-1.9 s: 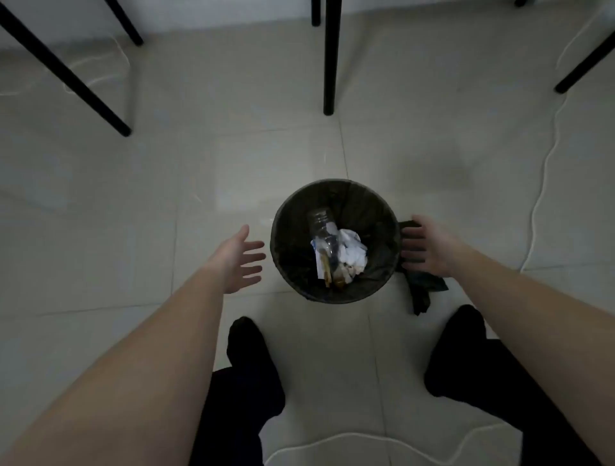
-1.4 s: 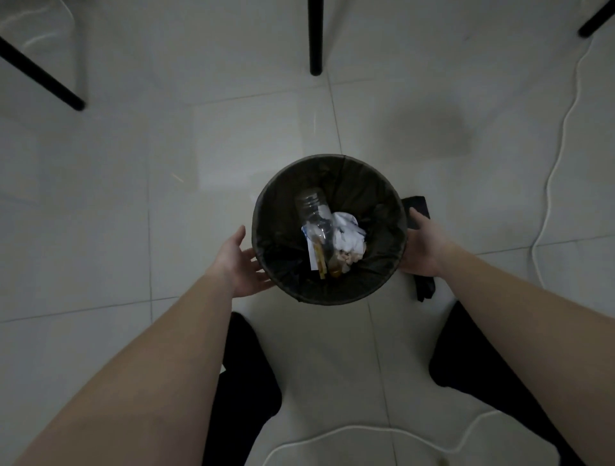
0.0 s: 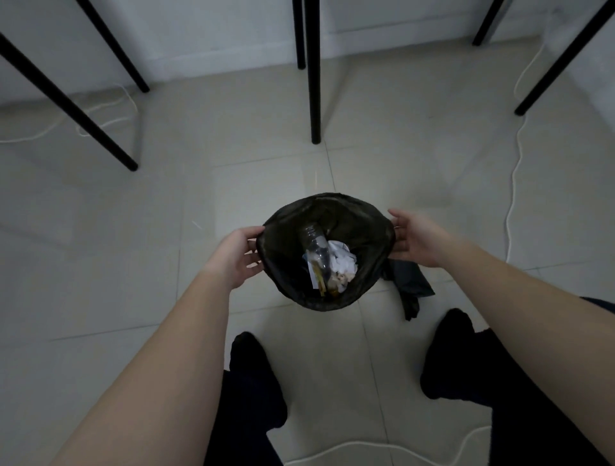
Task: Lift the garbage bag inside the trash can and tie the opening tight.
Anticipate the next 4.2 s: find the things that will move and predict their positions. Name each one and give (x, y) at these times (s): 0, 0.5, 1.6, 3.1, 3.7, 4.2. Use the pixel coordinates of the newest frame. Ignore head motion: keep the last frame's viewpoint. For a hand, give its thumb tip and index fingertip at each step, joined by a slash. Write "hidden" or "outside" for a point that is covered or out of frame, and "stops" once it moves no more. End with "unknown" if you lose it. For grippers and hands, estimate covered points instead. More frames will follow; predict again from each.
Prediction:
filled black garbage bag: (326, 252) (316, 259) (317, 257) (330, 231) (340, 234) (329, 242)
left hand: (269, 234)/(271, 236) (269, 249)/(257, 251) (256, 247)/(256, 249) (285, 149)/(287, 154) (290, 161)/(300, 169) (298, 160)/(310, 178)
right hand: (386, 212)/(386, 228) (388, 221)/(388, 231) (380, 255)/(381, 253) (397, 152)/(382, 133) (387, 162)/(382, 152) (383, 154)/(386, 174)

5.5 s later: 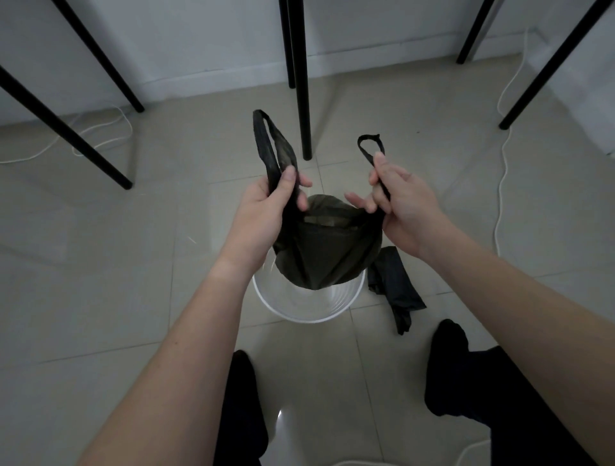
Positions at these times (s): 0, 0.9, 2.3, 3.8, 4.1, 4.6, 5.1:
filled black garbage bag: (327, 244) (319, 257) (310, 250) (306, 236) (306, 257) (308, 247) (315, 267)
left hand: (293, 169)/(309, 188) (279, 182)/(286, 197) (268, 170)/(269, 184) (246, 188)/(242, 197) (232, 188)/(224, 196) (296, 233)/(269, 213) (304, 238)/(308, 232)
right hand: (374, 159)/(370, 184) (340, 178)/(333, 190) (347, 174)/(339, 185) (362, 173)/(363, 184) (355, 187)/(363, 202) (343, 217)/(336, 214) (315, 239)/(317, 222)

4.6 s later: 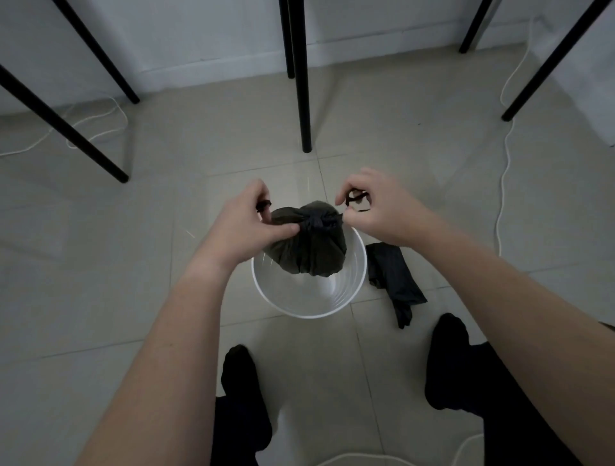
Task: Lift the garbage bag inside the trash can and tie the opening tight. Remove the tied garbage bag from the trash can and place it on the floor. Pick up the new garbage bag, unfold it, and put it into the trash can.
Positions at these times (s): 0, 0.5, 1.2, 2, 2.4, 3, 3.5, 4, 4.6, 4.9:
filled black garbage bag: (309, 241) (316, 261) (378, 230) (432, 270) (434, 269) (441, 256) stops
new empty black garbage bag: (395, 279) (395, 279) (395, 279) (395, 279) (395, 279) (387, 263) (386, 270) (398, 206) (318, 219) (303, 224)
white plastic trash can: (308, 269) (308, 269) (309, 265) (322, 256) stops
left hand: (297, 227)/(270, 207) (306, 232)/(310, 226) (273, 259)/(255, 254) (271, 288)/(277, 284) (272, 285)/(281, 277) (267, 278)/(267, 271) (264, 278)/(267, 268) (266, 274)/(272, 272) (313, 203)/(304, 201) (273, 211)/(279, 210)
right hand: (346, 211)/(339, 208) (317, 233)/(319, 216) (413, 205)/(407, 194) (450, 261)/(448, 255) (432, 246)/(441, 233) (373, 278)/(385, 252) (394, 288)/(384, 269) (406, 220)/(400, 201) (333, 232)/(319, 199) (331, 237)/(312, 215)

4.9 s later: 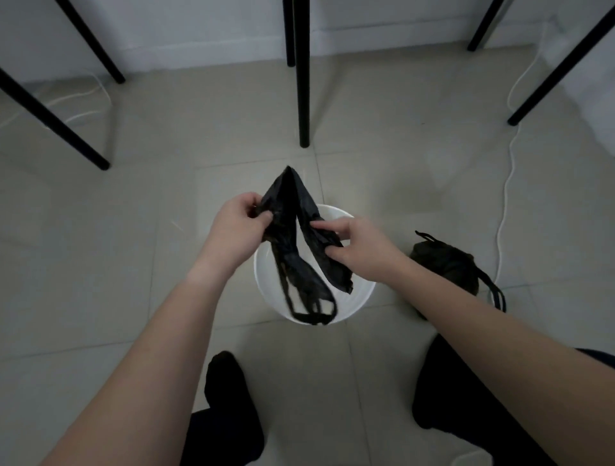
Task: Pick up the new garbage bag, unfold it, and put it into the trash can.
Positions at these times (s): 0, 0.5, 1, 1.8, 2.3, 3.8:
new empty black garbage bag: (300, 235) (309, 253) (319, 245) (314, 251) (320, 243) (318, 241)
left hand: (266, 217)/(272, 216) (286, 226)/(284, 226) (287, 256)/(287, 243) (270, 234)/(283, 217) (305, 231)/(307, 233) (287, 245)/(290, 217)
right hand: (330, 249)/(309, 224) (298, 237)/(303, 248) (331, 236)/(330, 232) (347, 240)/(327, 241) (351, 240)/(316, 231) (353, 247)/(335, 212)

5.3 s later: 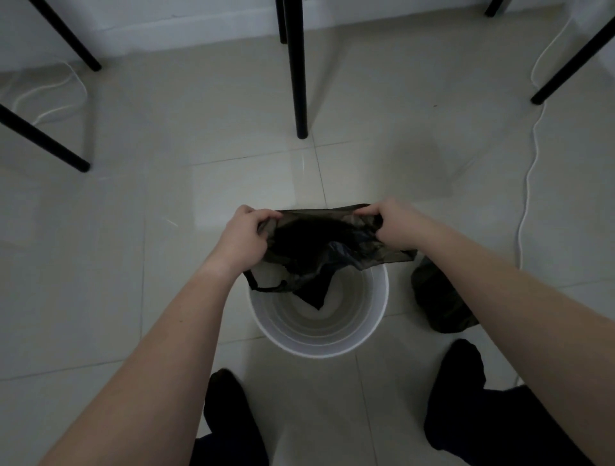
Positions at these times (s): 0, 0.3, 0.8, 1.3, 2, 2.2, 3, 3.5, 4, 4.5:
new empty black garbage bag: (320, 248) (318, 247) (318, 251) (325, 254) (318, 268) (320, 277) (316, 315) (316, 310) (314, 312) (312, 314)
left hand: (266, 227)/(279, 216) (252, 237)/(275, 218) (237, 263)/(264, 252) (244, 248)/(265, 227) (286, 312)/(293, 280) (284, 315)/(287, 306) (258, 385)/(273, 361) (241, 396)/(268, 358) (221, 363)/(254, 360) (241, 277)/(257, 292)
right hand: (380, 229)/(350, 213) (370, 229)/(354, 212) (395, 252)/(384, 259) (402, 231)/(398, 219) (380, 309)/(360, 308) (383, 319)/(372, 324) (396, 397)/(360, 362) (397, 393)/(358, 358) (411, 348)/(384, 343) (374, 272)/(365, 287)

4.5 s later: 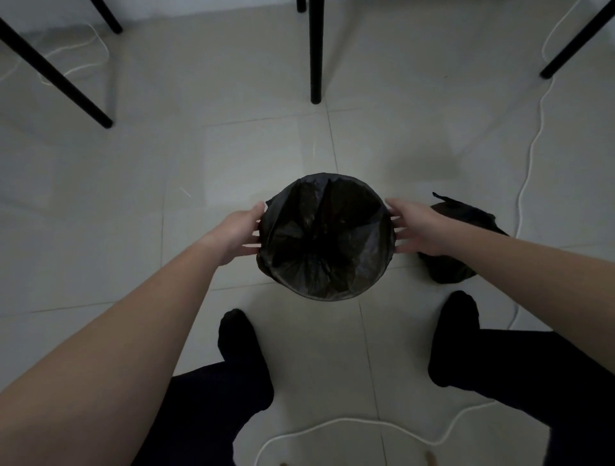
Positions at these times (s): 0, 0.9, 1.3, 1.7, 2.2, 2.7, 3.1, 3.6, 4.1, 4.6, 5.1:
new empty black garbage bag: (326, 236) (319, 237) (324, 238) (323, 238) (321, 261) (320, 261) (331, 262) (326, 256) (321, 260) stops
white plastic trash can: (326, 238) (326, 238) (324, 240) (323, 240) (321, 262) (320, 262) (331, 263) (326, 257) (321, 261) stops
left hand: (263, 202)/(276, 218) (251, 208)/(254, 212) (273, 200)/(280, 222) (270, 202)/(265, 223) (278, 212)/(273, 239) (278, 215)/(273, 245) (280, 242)/(262, 261) (253, 211)/(266, 237) (260, 203)/(261, 220) (312, 301)/(301, 265) (332, 297)/(326, 275)
right hand: (382, 203)/(374, 219) (391, 179)/(380, 201) (383, 187)/(372, 212) (384, 179)/(373, 201) (379, 197)/(369, 225) (371, 202)/(363, 228) (387, 211)/(387, 230) (387, 213)/(383, 246) (380, 219)/(379, 243) (349, 286)/(349, 261) (355, 276)/(346, 254)

